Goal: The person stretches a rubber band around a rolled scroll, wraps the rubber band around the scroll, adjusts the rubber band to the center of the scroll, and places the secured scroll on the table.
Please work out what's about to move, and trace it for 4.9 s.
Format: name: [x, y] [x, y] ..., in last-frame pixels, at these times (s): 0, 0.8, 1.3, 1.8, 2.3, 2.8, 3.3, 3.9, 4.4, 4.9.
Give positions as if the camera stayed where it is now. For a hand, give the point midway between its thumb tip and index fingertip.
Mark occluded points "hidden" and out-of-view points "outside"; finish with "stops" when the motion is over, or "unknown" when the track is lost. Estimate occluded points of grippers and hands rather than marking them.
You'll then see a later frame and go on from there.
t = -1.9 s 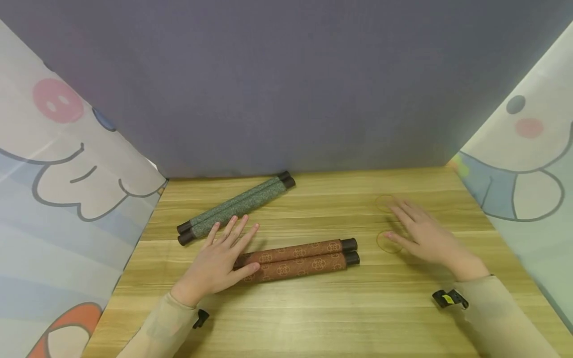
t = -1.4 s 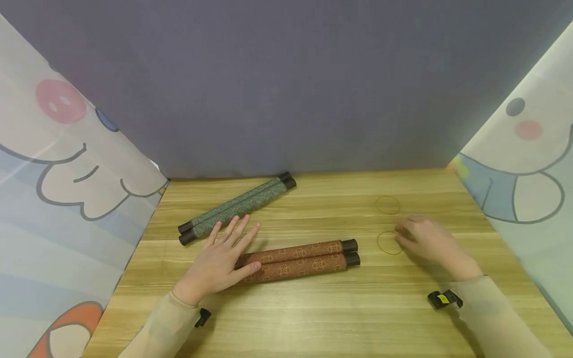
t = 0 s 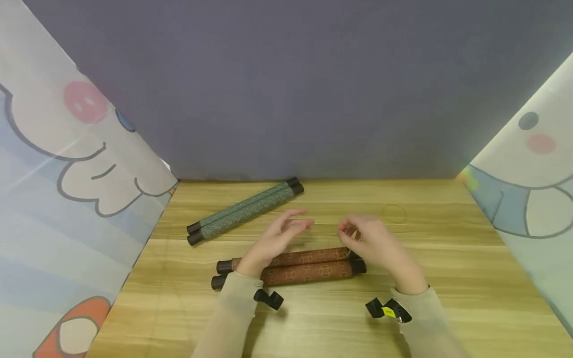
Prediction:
yellow rubber band: [335, 231] [317, 221] [309, 220] [317, 215] [325, 216] [323, 214] [324, 218] [326, 221] [330, 222] [344, 223]
left hand: [307, 220] [304, 220] [296, 210] [302, 214] [318, 230] [318, 228] [323, 233] [324, 236] [324, 234] [293, 256]
right hand: [341, 238] [331, 230] [323, 226] [327, 216] [333, 196] [325, 204] [317, 222] [319, 225] [327, 225] [338, 227]

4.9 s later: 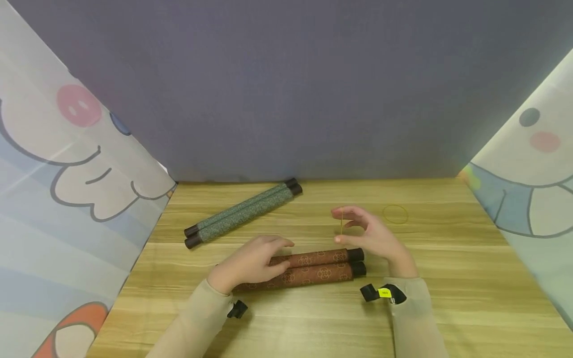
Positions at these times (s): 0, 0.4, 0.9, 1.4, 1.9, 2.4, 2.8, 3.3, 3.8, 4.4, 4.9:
brown patterned scroll: [288, 271] [289, 271] [287, 267] [267, 247] [256, 220] [262, 213] [270, 222] [277, 223] [281, 226] [281, 229] [288, 234]
yellow rubber band: [342, 225] [347, 224] [349, 223] [349, 223] [353, 216] [352, 215] [351, 220] [343, 220] [344, 219] [346, 238] [350, 242]
left hand: [291, 259] [276, 279] [271, 275] [256, 251] [242, 228] [248, 221] [256, 227] [263, 228] stops
right hand: [336, 229] [341, 228] [344, 227] [345, 226] [353, 218] [351, 216] [348, 218] [338, 223] [338, 218] [349, 211] [349, 209]

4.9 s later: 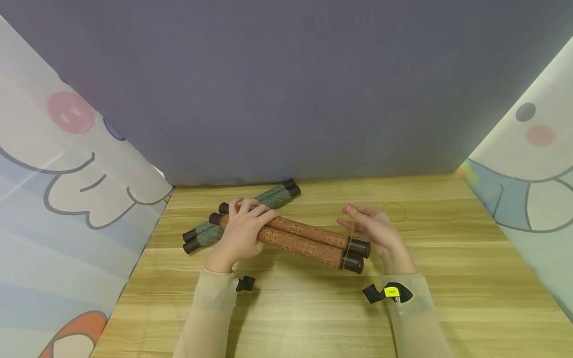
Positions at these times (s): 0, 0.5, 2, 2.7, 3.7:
brown patterned scroll: [286, 236] [281, 225] [272, 226] stops
yellow rubber band: [349, 243] [332, 221] [328, 222] [331, 223] [336, 229]
left hand: [265, 228] [260, 231] [252, 234] [251, 228] [261, 224]
right hand: [348, 209] [360, 199] [332, 230] [334, 232] [342, 226]

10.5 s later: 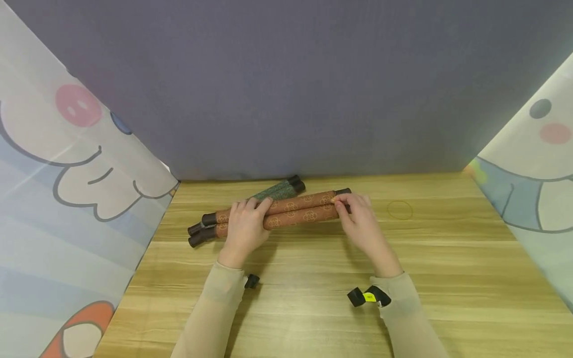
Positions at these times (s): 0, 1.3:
brown patterned scroll: [277, 214] [268, 207]
yellow rubber band: [334, 202] [319, 189]
left hand: [266, 215] [256, 209]

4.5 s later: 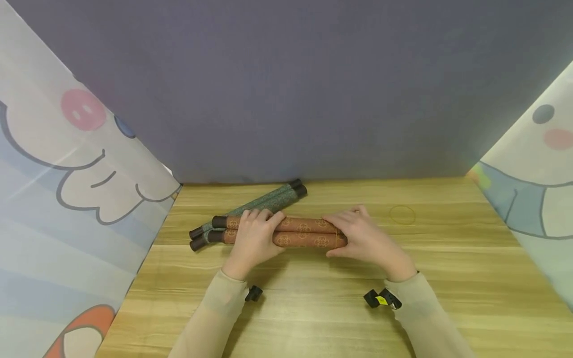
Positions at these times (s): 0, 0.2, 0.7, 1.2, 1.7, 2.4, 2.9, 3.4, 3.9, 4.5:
brown patterned scroll: [286, 232] [286, 231] [287, 230] [293, 229] [299, 227] [298, 228] [298, 229] [308, 232] [311, 235] [305, 237]
yellow rubber band: [338, 233] [337, 231] [338, 229] [342, 229] [350, 227] [348, 227] [350, 228] hidden hidden [346, 237]
right hand: [327, 238] [327, 236] [332, 234] [338, 232] [346, 230] [351, 230] [349, 232] [335, 236] [335, 240] [346, 241]

